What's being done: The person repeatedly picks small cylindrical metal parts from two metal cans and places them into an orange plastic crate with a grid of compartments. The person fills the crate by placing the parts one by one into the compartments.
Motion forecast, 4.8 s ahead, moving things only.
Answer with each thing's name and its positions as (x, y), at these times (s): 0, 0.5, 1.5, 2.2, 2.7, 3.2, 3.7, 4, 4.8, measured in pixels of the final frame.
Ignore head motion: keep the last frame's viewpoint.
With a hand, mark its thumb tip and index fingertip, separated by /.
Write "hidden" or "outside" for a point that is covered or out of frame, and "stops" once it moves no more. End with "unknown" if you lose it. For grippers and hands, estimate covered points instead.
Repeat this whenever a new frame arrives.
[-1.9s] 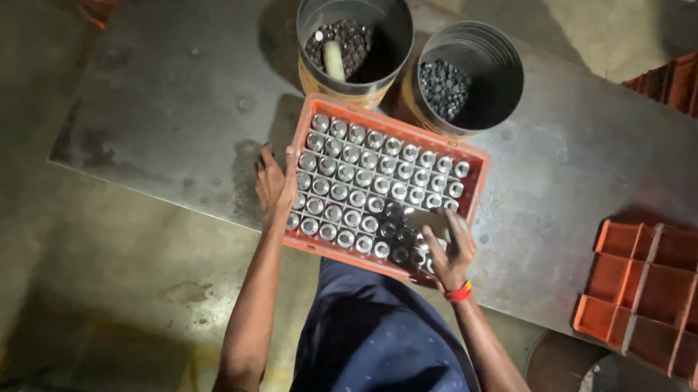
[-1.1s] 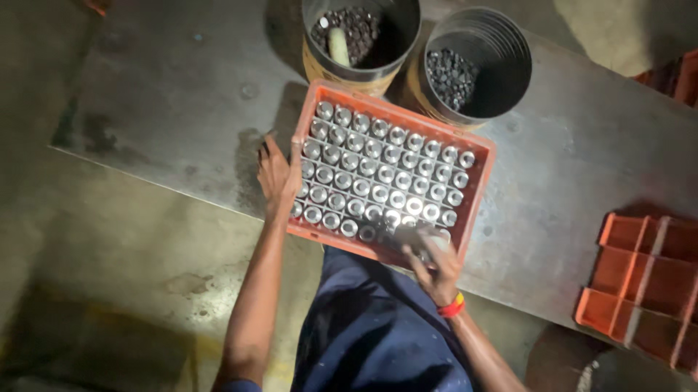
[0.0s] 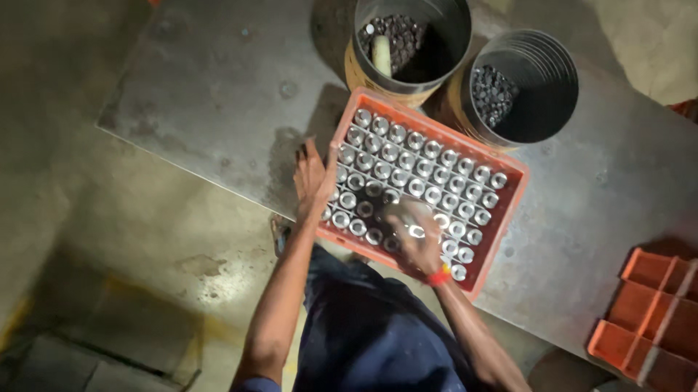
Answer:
cream plastic cylindrical tool: (406, 212) (403, 202) (433, 165) (434, 141) (413, 129) (392, 142) (396, 164) (400, 176) (368, 211)
left hand: (335, 144)/(312, 137) (341, 154)/(322, 143) (339, 153)/(320, 142) (337, 154)/(320, 143) (337, 155)/(320, 146) (345, 157)/(327, 147) stops
right hand: (395, 230)/(389, 220) (390, 216)/(395, 193) (421, 171)/(439, 155) (424, 144)/(438, 122) (397, 140)/(409, 115) (372, 154)/(377, 129) (384, 168)/(397, 152) (391, 182)/(403, 163) (357, 225)/(360, 199)

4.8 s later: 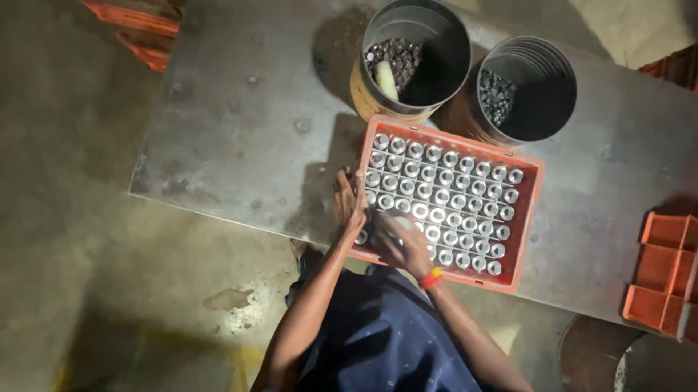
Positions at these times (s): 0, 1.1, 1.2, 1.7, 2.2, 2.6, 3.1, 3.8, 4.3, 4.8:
cream plastic cylindrical tool: (396, 224) (398, 225) (404, 215) (377, 236) (403, 173) (396, 155) (415, 122) (409, 162) (403, 176) (427, 261)
left hand: (359, 174)/(347, 170) (349, 205)/(340, 196) (346, 200)/(332, 193) (339, 200)/(343, 204) (341, 201)/(331, 198) (342, 205)/(344, 202) (343, 204)/(344, 201) (340, 204)/(340, 200) (339, 205)/(338, 201) (324, 206)/(319, 202)
right hand: (387, 239)/(387, 215) (387, 241)/(389, 217) (395, 224)/(406, 204) (371, 257)/(365, 236) (395, 180)/(410, 163) (385, 165)/(392, 138) (411, 123)/(430, 100) (394, 171)/(400, 145) (389, 190)/(393, 165) (419, 273)/(425, 254)

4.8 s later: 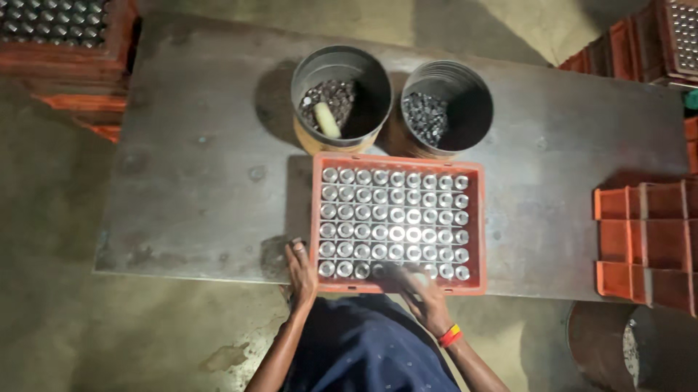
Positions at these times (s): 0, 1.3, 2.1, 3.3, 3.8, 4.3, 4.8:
cream plastic cylindrical tool: (406, 279) (429, 223) (417, 118) (439, 132) stops
shiny steel cylinder: (329, 174) (329, 174) (329, 174) hidden (332, 189) (333, 174) (333, 174)
shiny steel cylinder: (347, 175) (347, 175) (347, 175) hidden (384, 183) (350, 175) (350, 175)
left hand: (299, 244)/(294, 242) (278, 245)/(272, 243) (276, 243)/(266, 243) (339, 181)/(331, 159) (330, 169)/(325, 168) (328, 201)/(331, 186) (340, 193)/(330, 181)
right hand: (402, 292)/(402, 272) (419, 236)/(426, 215) (413, 125)/(413, 106) (345, 181)/(349, 169) (370, 185)/(372, 174) (358, 210)/(355, 189) (365, 198)/(367, 188)

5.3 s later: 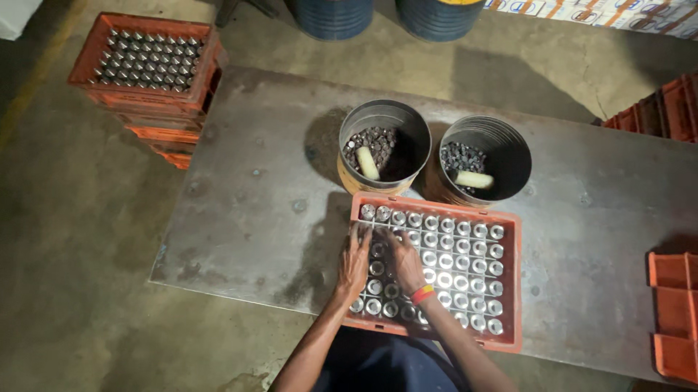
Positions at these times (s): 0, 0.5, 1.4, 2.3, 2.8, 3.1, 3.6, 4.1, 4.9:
shiny steel cylinder: hidden hidden hidden hidden hidden (399, 287) (388, 285) (377, 284) (377, 284)
left hand: (362, 248)/(368, 225) (369, 247)/(360, 230) (362, 269)/(368, 255) (369, 287)/(365, 265) (366, 289)/(354, 272) (342, 266)/(337, 265) (358, 295)/(357, 278) (365, 287)/(353, 269) (361, 301)/(370, 276)
right hand: (389, 250)/(390, 227) (380, 259)/(376, 244) (390, 278)/(385, 255) (378, 287)/(385, 263) (374, 305)/(373, 286) (417, 280)/(414, 270) (383, 321)/(380, 282) (375, 317)/(370, 305) (388, 321)/(381, 297)

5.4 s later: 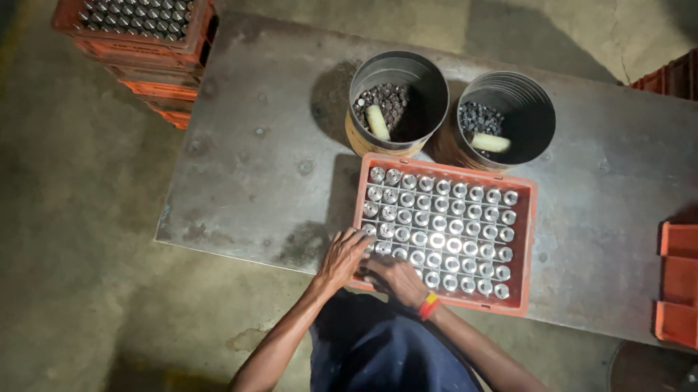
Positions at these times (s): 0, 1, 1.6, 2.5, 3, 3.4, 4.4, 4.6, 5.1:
shiny steel cylinder: hidden (414, 182) (407, 184) (397, 186) (407, 181) stops
shiny steel cylinder: hidden hidden hidden hidden hidden (437, 202) (420, 201) stops
shiny steel cylinder: hidden hidden hidden hidden hidden hidden hidden (447, 226) (432, 222)
left hand: (365, 256)/(374, 238) (347, 231)/(349, 225) (409, 186)/(402, 168) (398, 192)/(394, 179) (402, 198)/(390, 190) (397, 190)/(391, 184) (408, 214)/(396, 206) (396, 211)/(390, 202) (395, 231)/(399, 215)
right hand: (372, 278)/(369, 266) (393, 289)/(384, 271) (425, 192)/(432, 176) (420, 196)/(439, 177) (415, 203)/(418, 190) (453, 196)/(451, 188) (414, 224)/(416, 217) (469, 218)/(466, 206) (424, 249)/(425, 224)

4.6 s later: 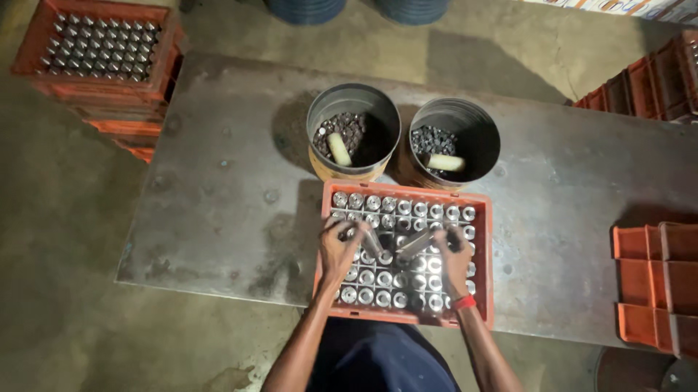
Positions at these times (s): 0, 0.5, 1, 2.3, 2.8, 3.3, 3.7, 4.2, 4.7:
shiny steel cylinder: (416, 245) (401, 242) (387, 239) (387, 239) (387, 239) (387, 239) (387, 239) (387, 239) hidden
shiny steel cylinder: hidden hidden hidden (425, 282) (388, 278) (385, 278) (385, 278) (385, 278) hidden
shiny steel cylinder: hidden hidden hidden hidden hidden hidden (411, 296) (383, 301) hidden
left hand: (366, 234)/(360, 225) (366, 253)/(369, 237) (373, 261)/(363, 251) (360, 264)/(361, 258) (361, 299)/(375, 279) (366, 304)/(368, 293) (379, 302)/(374, 291) (376, 270)/(375, 263) (408, 203)/(400, 185)
right hand: (436, 236)/(433, 223) (396, 269)/(395, 244) (399, 266)/(404, 256) (443, 265)/(427, 261) (396, 298)/(397, 279) (397, 308)/(394, 298) (400, 298)/(404, 281) (420, 273)/(419, 256) (413, 204)/(414, 192)

